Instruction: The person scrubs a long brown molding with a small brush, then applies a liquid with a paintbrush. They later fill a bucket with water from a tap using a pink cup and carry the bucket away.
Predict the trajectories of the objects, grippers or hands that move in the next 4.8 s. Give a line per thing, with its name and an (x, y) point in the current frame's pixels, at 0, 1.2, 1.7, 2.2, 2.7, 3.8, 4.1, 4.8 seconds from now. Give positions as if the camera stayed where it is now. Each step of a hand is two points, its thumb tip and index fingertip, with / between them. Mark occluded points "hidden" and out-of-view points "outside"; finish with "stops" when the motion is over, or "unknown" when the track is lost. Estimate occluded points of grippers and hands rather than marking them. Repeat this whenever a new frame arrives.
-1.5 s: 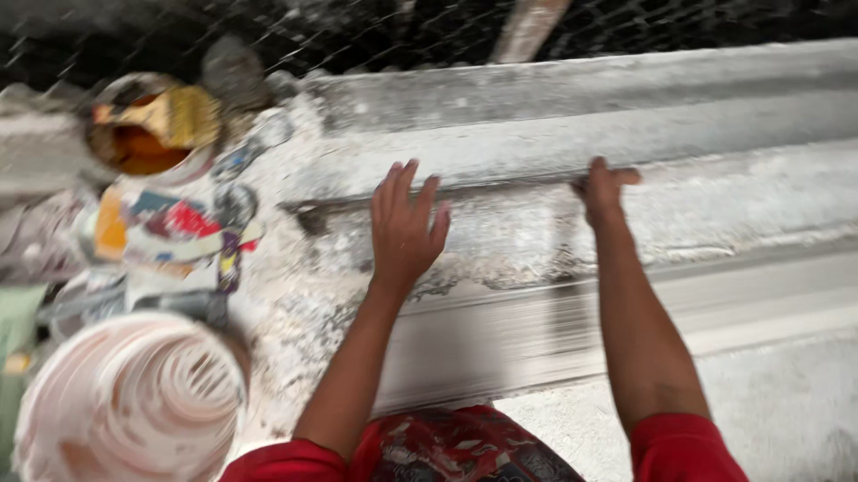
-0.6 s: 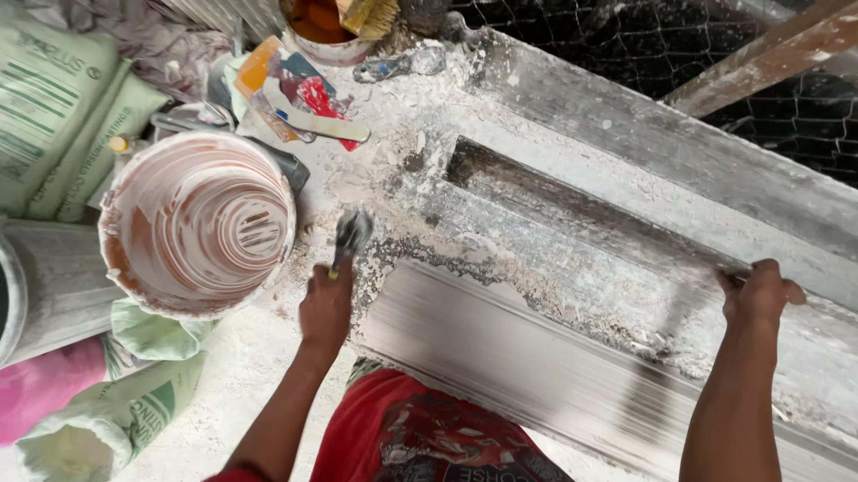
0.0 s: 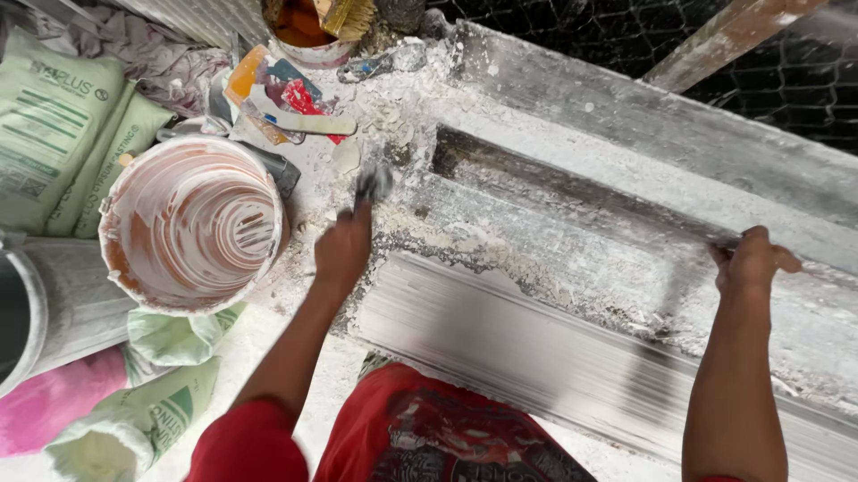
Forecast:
long brown molding mold: (650, 225) (655, 229) (657, 235) (663, 238) (672, 236) (719, 324) (693, 325) (716, 278)
small purple-handled scrubbing tool: (369, 191) (410, 199) (451, 246) (478, 246) (486, 263) (329, 234) stops
left hand: (364, 218)/(365, 196) (387, 213)/(402, 206) (412, 248)/(438, 253) (452, 247)/(458, 250) (464, 276)/(473, 257) (526, 279)/(561, 269) (478, 274)/(519, 271) (504, 227)/(542, 224)
right hand: (753, 220)/(764, 231) (758, 217)/(778, 233) (759, 232)/(801, 270) (755, 227)/(792, 267) (749, 229)/(797, 274) (729, 343)/(716, 348) (782, 375)/(780, 394) (783, 311)/(780, 341)

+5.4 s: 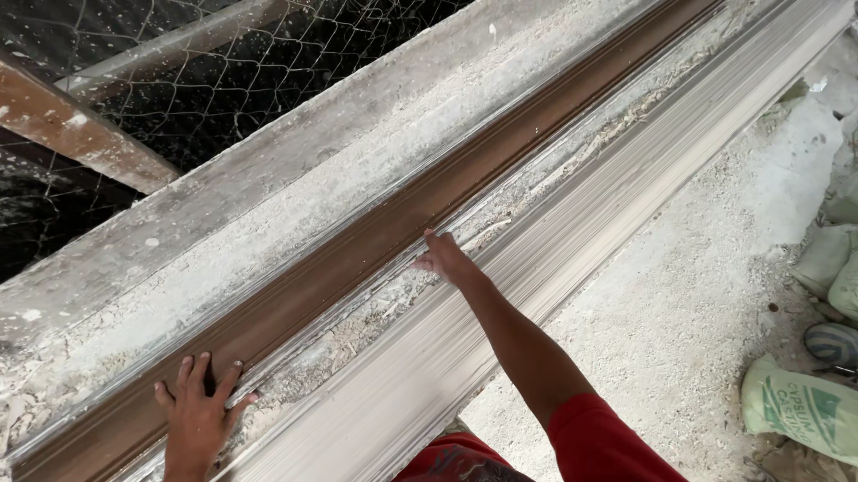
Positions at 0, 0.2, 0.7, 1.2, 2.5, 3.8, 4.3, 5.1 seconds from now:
long brown molding mold: (395, 225) (392, 225) (403, 214) (343, 253) (336, 255) (314, 268) stops
left hand: (257, 394)/(240, 362) (263, 387)/(246, 354) (263, 385)/(245, 351) (72, 433)/(32, 439) (81, 438)/(43, 468) outside outside outside
right hand: (421, 223)/(443, 230) (425, 227)/(431, 226) (421, 222)/(431, 224) (373, 253)/(398, 197) (379, 254)/(398, 197) (172, 383)/(176, 371) outside outside

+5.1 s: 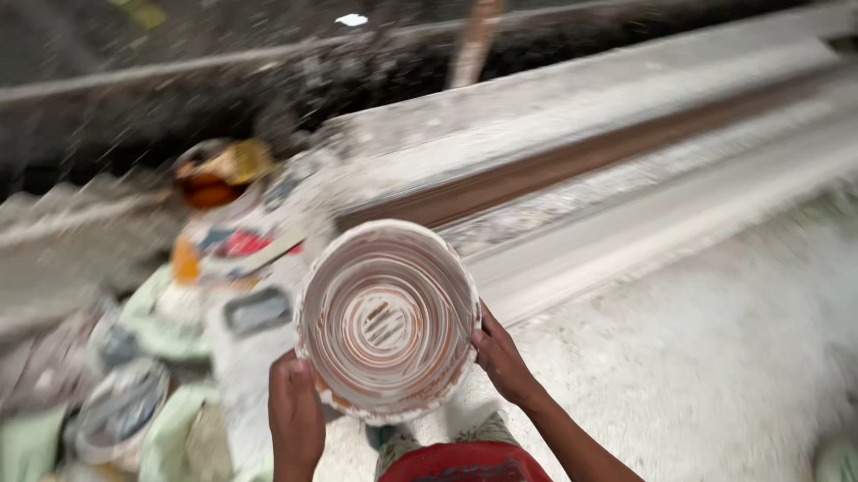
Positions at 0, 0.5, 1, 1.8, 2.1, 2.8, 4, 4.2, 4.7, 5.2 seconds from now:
plaster-coated orange bucket: (387, 321) (671, 360) (677, 358) (267, 350) (249, 348) stops
wide yellow paintbrush: (231, 163) (231, 163) (231, 163) (231, 163) (231, 163) (200, 170) (226, 132) (337, 128) (477, 147) (651, 102)
left hand: (301, 366)/(312, 355) (561, 334)/(554, 341) (562, 357)/(545, 359) (178, 365)/(209, 403) (211, 186)/(217, 197) (222, 178)/(209, 168) (225, 129)/(227, 122) (344, 163)/(349, 151) (485, 172)/(499, 154) (645, 121)/(655, 108)
right hand: (474, 328)/(472, 294) (685, 420)/(680, 395) (678, 391)/(667, 358) (375, 343)/(380, 308) (371, 356)/(374, 318) (388, 312)/(385, 302) (461, 322)/(457, 310) (473, 317)/(469, 306) (542, 305)/(533, 294) (688, 283)/(677, 272)

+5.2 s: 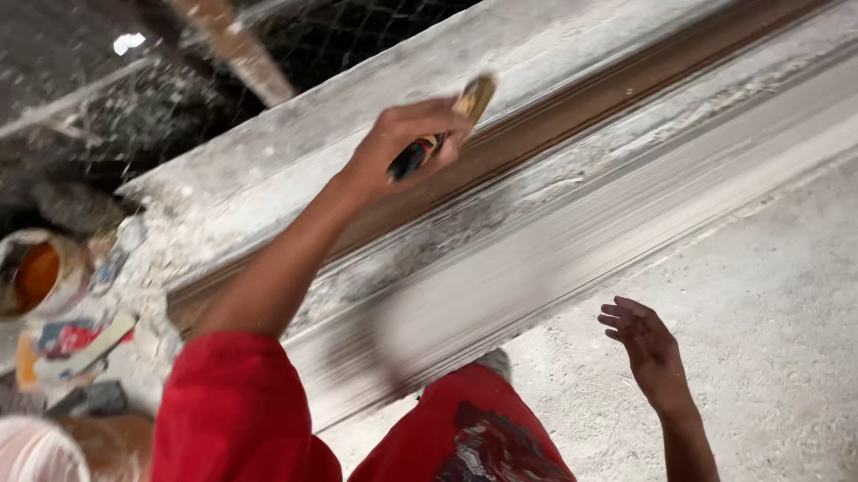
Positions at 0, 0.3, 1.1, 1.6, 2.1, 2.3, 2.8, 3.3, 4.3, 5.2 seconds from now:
wide yellow paintbrush: (445, 127) (594, 73) outside outside outside outside outside outside outside outside
left hand: (468, 144)/(478, 122) (595, 98)/(612, 79) outside outside outside outside outside outside outside (809, 20)/(801, 16)
right hand: (622, 317)/(616, 296) (679, 280)/(669, 258) (839, 112)/(822, 103) outside outside outside outside outside outside outside

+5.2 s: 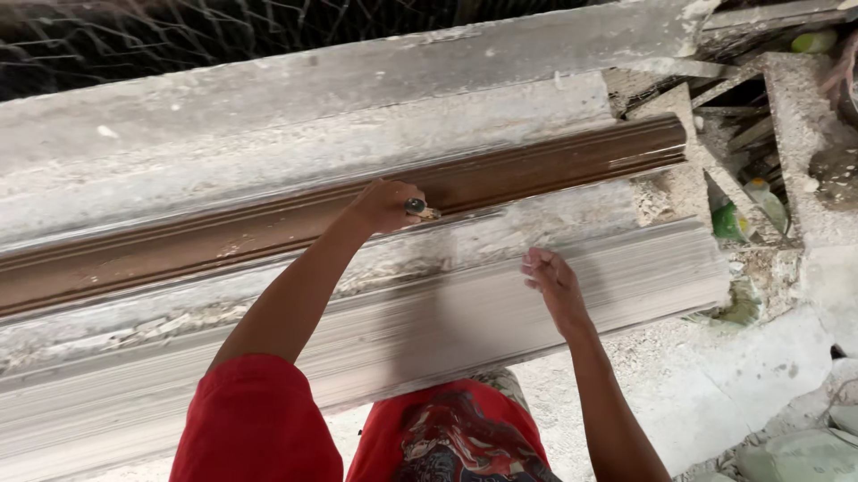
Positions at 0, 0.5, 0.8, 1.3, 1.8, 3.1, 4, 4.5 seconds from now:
wide yellow paintbrush: (421, 209) (278, 226) (179, 242) outside outside outside outside outside
left hand: (418, 221)/(414, 214) (281, 242)/(285, 221) (182, 260)/(175, 233) outside outside outside outside outside
right hand: (535, 261)/(530, 253) (396, 349)/(399, 332) (316, 395)/(326, 376) (30, 426)/(48, 403) outside outside outside (52, 388)/(55, 364)

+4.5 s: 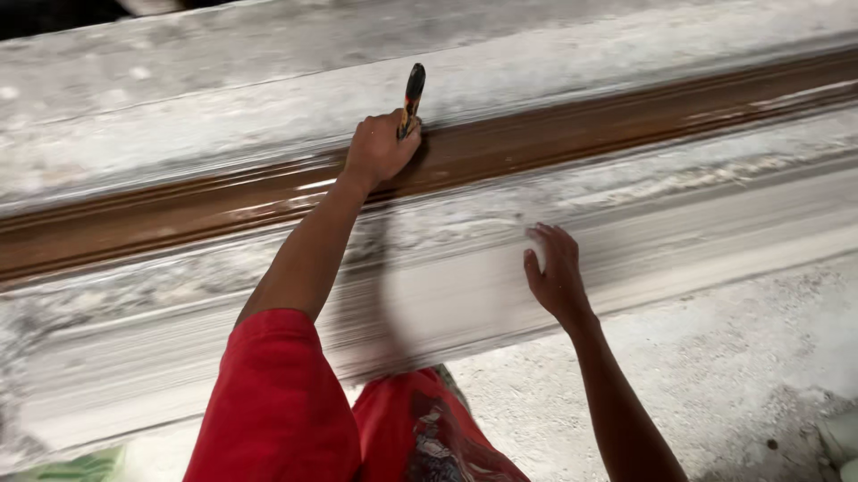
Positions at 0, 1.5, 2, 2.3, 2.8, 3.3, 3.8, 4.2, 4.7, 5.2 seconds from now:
wide yellow paintbrush: (410, 110) outside outside outside outside outside (759, 71) (626, 94) (425, 143) (184, 192)
left hand: (415, 131)/(406, 128) outside outside outside outside outside (778, 67)/(751, 80) (643, 90)/(619, 99) (439, 142)/(420, 154) (195, 187)/(187, 207)
right hand: (526, 250)/(530, 227) outside outside outside outside outside outside (795, 127)/(753, 128) (595, 145)/(570, 146) (404, 176)/(396, 172)

